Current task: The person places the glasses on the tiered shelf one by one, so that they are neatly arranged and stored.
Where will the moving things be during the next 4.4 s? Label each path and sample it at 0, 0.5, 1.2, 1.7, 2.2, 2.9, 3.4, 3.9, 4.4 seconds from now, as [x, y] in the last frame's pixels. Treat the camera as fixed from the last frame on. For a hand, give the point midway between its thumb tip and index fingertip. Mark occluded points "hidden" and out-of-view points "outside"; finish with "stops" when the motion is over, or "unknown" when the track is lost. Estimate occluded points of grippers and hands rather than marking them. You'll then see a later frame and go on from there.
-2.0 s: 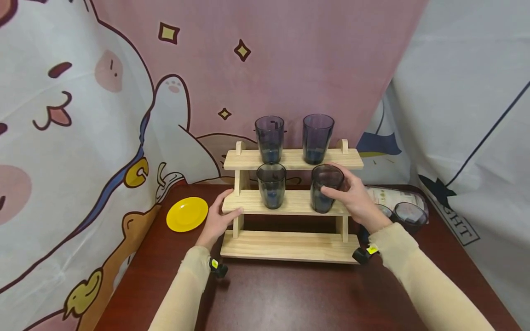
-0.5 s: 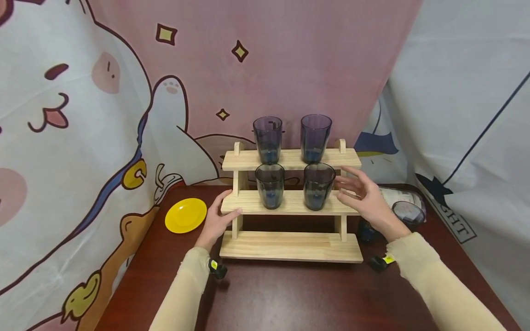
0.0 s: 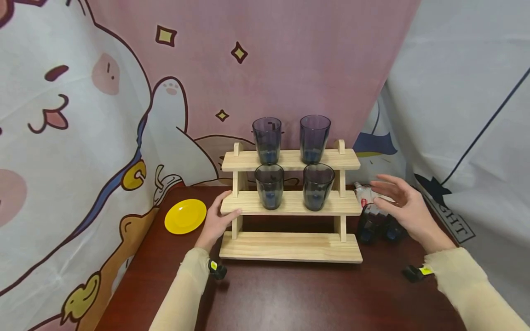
dark translucent drinking glass: [397, 226] [397, 226] [397, 226] [403, 220] [404, 221] [415, 226] [428, 224] [431, 220] [417, 216]
right hand: [381, 188] [420, 195] [422, 209] [414, 213] [411, 214] [424, 216] [437, 212] [437, 207] [423, 204]

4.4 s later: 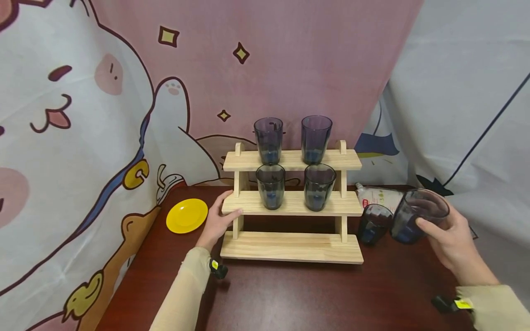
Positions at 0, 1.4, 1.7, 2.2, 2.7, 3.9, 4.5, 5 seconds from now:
dark translucent drinking glass: [417, 216] [307, 230] [294, 232] [284, 234] [280, 234] [272, 233] stops
right hand: [424, 205] [310, 224] [296, 227] [286, 229] [281, 228] [281, 228] [324, 231] [364, 227]

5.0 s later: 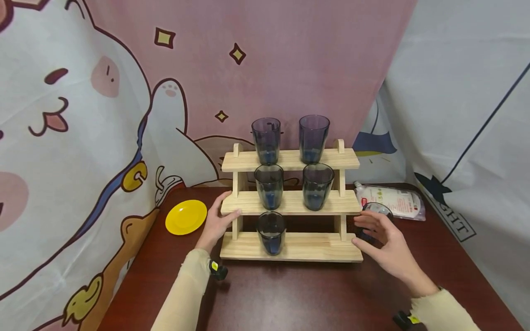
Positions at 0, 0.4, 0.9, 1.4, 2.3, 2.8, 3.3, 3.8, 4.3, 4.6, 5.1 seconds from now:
dark translucent drinking glass: [373, 222] [373, 222] [373, 222] [374, 222] [376, 223] [386, 224] [389, 225] [362, 229] [338, 235] [329, 237] [324, 236]
right hand: [363, 225] [391, 215] [391, 212] [381, 213] [380, 214] [393, 214] [394, 216] [365, 221] [340, 228] [331, 230] [324, 229]

